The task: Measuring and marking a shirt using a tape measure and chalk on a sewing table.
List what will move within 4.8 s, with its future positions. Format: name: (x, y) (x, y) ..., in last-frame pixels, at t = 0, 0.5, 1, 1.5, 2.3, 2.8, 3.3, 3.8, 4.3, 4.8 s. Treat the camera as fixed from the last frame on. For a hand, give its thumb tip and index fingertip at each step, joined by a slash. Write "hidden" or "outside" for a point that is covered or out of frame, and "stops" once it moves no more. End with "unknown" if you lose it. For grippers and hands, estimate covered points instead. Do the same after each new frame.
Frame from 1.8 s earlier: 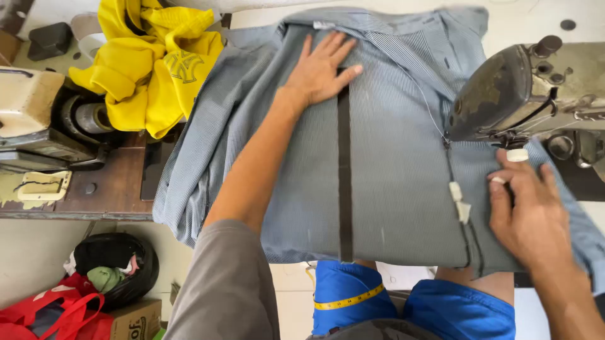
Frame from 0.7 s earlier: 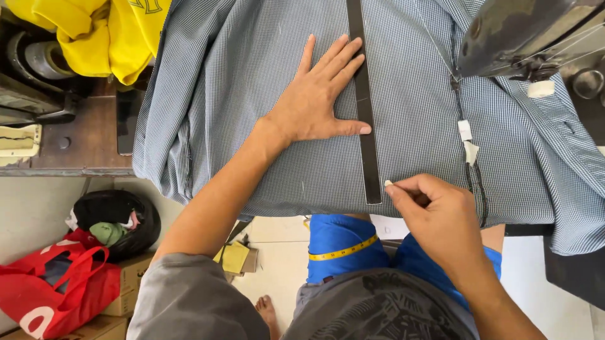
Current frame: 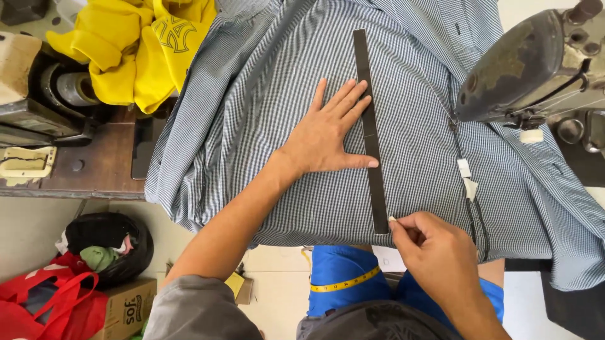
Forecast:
blue checked shirt: (373, 127) (373, 127) (373, 127) (366, 134) (357, 132) (374, 125) (398, 139) (381, 135) (375, 138) (377, 126)
black ruler strip: (370, 131) (371, 137) (372, 135) (351, 146) (373, 138) (361, 146) (332, 148) (311, 127) (309, 148) (311, 138)
small white chalk: (391, 219) (372, 82) (432, 121) (500, 165) (390, 174) (455, 156) (570, 177) (478, 139) (494, 140) (471, 167)
left hand: (376, 168)/(369, 97) (378, 162)/(364, 92) (378, 166)/(364, 94) (360, 185)/(349, 113) (384, 176)/(370, 105) (370, 182)/(361, 114) (340, 179)/(327, 112) (316, 159)/(304, 95) (315, 185)/(301, 119) (312, 173)/(299, 108)
right hand: (394, 224)/(402, 235) (366, 84)/(377, 87) (381, 149)/(388, 153) (502, 171)/(512, 173) (392, 178)/(398, 189) (457, 160)/(463, 162) (567, 179)/(560, 212) (480, 145)/(486, 142) (497, 142)/(504, 143) (474, 167)/(478, 175)

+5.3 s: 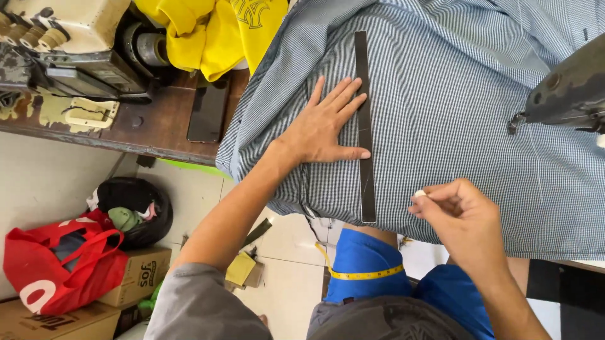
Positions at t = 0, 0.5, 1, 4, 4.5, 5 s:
small white chalk: (420, 194) (385, 188) (368, 131) hidden hidden hidden
yellow tape measure: (367, 275) (367, 275) (367, 275) (398, 268) (498, 311) (434, 296)
left hand: (367, 157)/(364, 92) (368, 160)/(363, 94) (367, 157)/(359, 92) (406, 281)/(401, 273) (482, 319)/(476, 304) (368, 285)/(360, 279)
right hand: (417, 199)/(427, 203) (388, 190)/(384, 191) (363, 133)/(373, 138) unknown

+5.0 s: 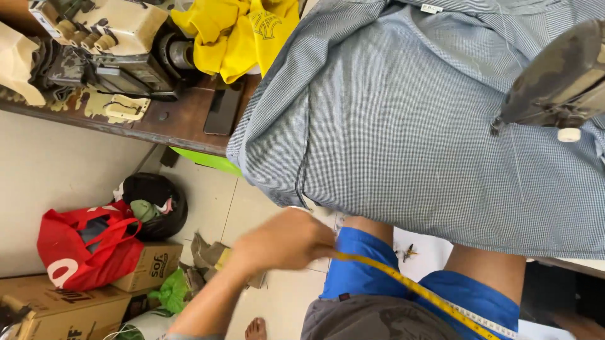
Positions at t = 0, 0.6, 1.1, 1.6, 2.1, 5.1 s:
blue checked shirt: (416, 123) (416, 123) (404, 119) (402, 105) (389, 102) (396, 146)
yellow tape measure: (406, 281) (376, 164) (387, 165) (358, 133) (345, 139) (349, 176)
left hand: (336, 255)/(330, 251) (361, 73)/(362, 66) (313, 27)/(313, 20) (366, 94)/(358, 64) (349, 103)/(343, 70) (351, 91)/(350, 71)
right hand: (520, 317)/(512, 277) (402, 223)/(388, 221) (404, 229)/(393, 219) (349, 184)/(347, 167) (368, 11)/(392, 1) (341, 244)/(337, 239)

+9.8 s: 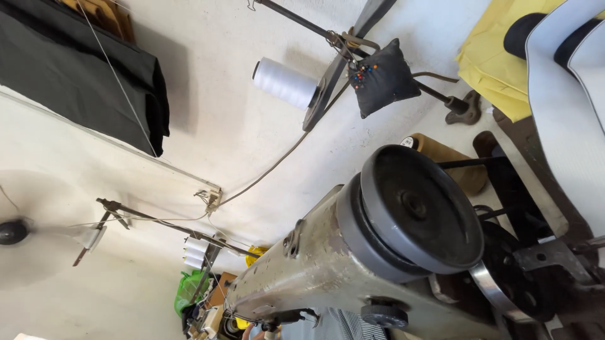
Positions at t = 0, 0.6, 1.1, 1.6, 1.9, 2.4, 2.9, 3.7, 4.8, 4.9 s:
blue checked shirt: (336, 327) (336, 327) (336, 327) (336, 327) (336, 327) (336, 327) (323, 318) stops
small white chalk: hidden hidden outside (260, 337) (269, 337) outside outside outside outside outside

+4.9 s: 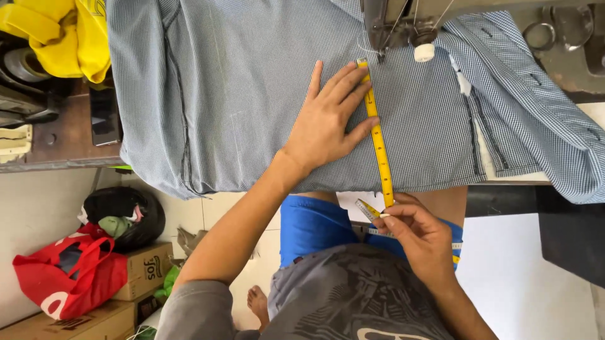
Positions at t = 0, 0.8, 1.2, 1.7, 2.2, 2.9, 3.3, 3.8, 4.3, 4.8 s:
blue checked shirt: (307, 85) (307, 85) (307, 85) (307, 85) (307, 85) (307, 85) (299, 84) (285, 81) stops
small white chalk: (384, 215) (391, 214) (392, 218) (393, 221) (368, 87) (405, 81) (426, 77) (374, 130) (373, 129) (414, 122)
yellow tape measure: (380, 151) (383, 160) (385, 165) (385, 165) (369, 159) (365, 153) (374, 148) (372, 137) (369, 131) (368, 137)
left hand: (379, 119)/(371, 84) (383, 138)/(374, 98) (388, 146)/(375, 97) (389, 156)/(374, 96) (374, 171)/(365, 109) (370, 169)/(361, 108) (374, 130)/(362, 71) (377, 151)/(360, 62) (376, 147)/(358, 59) (370, 157)/(356, 65)
right hand: (388, 220)/(385, 213) (395, 221)/(393, 219) (398, 220)/(395, 217) (398, 227)/(395, 222) (374, 87)/(372, 85) (418, 108)/(413, 107) (434, 81)/(433, 76) (378, 130)/(374, 127) (378, 128)/(372, 128) (421, 130)/(417, 126)

